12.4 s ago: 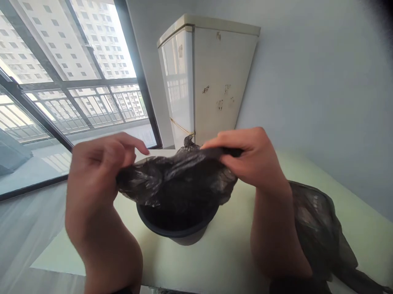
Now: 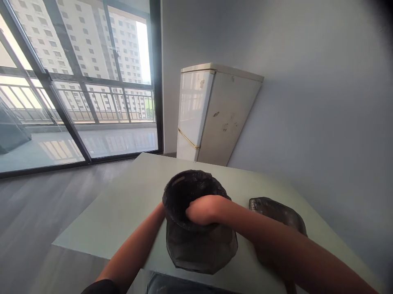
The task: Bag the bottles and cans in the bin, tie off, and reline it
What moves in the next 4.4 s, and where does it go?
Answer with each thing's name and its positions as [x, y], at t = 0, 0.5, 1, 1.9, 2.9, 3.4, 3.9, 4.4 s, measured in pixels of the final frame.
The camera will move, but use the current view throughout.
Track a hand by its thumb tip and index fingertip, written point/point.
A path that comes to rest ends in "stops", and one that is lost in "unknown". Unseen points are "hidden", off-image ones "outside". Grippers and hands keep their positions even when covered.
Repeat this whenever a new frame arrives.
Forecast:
small round waste bin: hidden hidden [214, 188] [296, 184] [312, 190] stops
empty black bin liner: [198, 222] [205, 206] [212, 191] [292, 184] [309, 192] stops
black bag of bottles and cans: [278, 222] [278, 222] [278, 222] [278, 222] [254, 214] [213, 185] [213, 187] [212, 189]
right hand: [199, 221]/[201, 224] [198, 223]/[195, 214] [233, 193]/[224, 192] [300, 181]/[299, 174] [258, 226]/[268, 215] [222, 203]/[219, 194] [222, 207]/[219, 203] [232, 202]/[241, 209]

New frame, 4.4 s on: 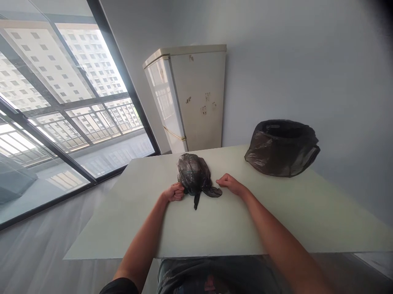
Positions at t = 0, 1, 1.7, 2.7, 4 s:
left hand: [184, 188]/[175, 190] [188, 194]/[189, 201] [185, 201]/[197, 199] [184, 200]/[198, 190] [186, 198]/[196, 187]
right hand: [216, 181]/[228, 184] [219, 184]/[229, 185] [217, 184]/[228, 185] [215, 189]/[225, 188] [204, 195]/[206, 191]

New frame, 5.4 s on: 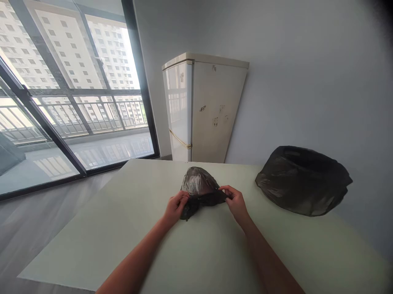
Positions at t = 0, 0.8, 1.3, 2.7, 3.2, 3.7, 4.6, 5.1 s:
black bag of bottles and cans: [200, 190] [202, 192] [204, 193] [197, 193] [201, 200] [204, 199] [212, 207] [206, 204]
clear bottle with teal cap: hidden hidden hidden hidden hidden [188, 208] [194, 212] [224, 206]
left hand: [189, 198]/[189, 200] [193, 203]/[197, 205] [187, 199]/[185, 201] [165, 185]/[165, 186] [173, 186]/[174, 187] [181, 192]/[179, 193] [182, 193]/[182, 190] [179, 191]/[180, 193]
right hand: [225, 198]/[220, 192] [217, 198]/[217, 187] [228, 191]/[228, 186] [229, 199]/[231, 207] [222, 202]/[220, 191] [232, 191]/[230, 188] [201, 214]/[188, 210] [232, 216]/[226, 193]

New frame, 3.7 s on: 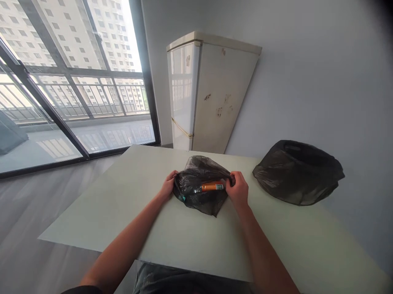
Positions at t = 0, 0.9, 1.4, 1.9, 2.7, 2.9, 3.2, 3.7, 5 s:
black bag of bottles and cans: [203, 185] [210, 192] [204, 189] [207, 195] stops
clear bottle with teal cap: [187, 192] [193, 196] [221, 191] [202, 186] [139, 158] stops
orange soda can: [212, 187] [212, 187] [212, 187] [212, 187] [212, 187] [213, 187] [218, 186] [216, 183] [171, 169]
left hand: [181, 177]/[179, 178] [182, 178]/[182, 176] [180, 176]/[180, 179] [192, 206]/[197, 182] [149, 167]/[140, 164] [150, 166]/[139, 162] [143, 164]/[135, 160] [167, 180]/[169, 179] [175, 175]/[168, 165]
right hand: [229, 179]/[227, 177] [199, 198]/[187, 193] [228, 199]/[223, 180] [217, 187]/[209, 177] [215, 186]/[209, 183] [216, 190]/[207, 181] [220, 192]/[211, 181] [217, 184]/[220, 174] [206, 195]/[195, 189]

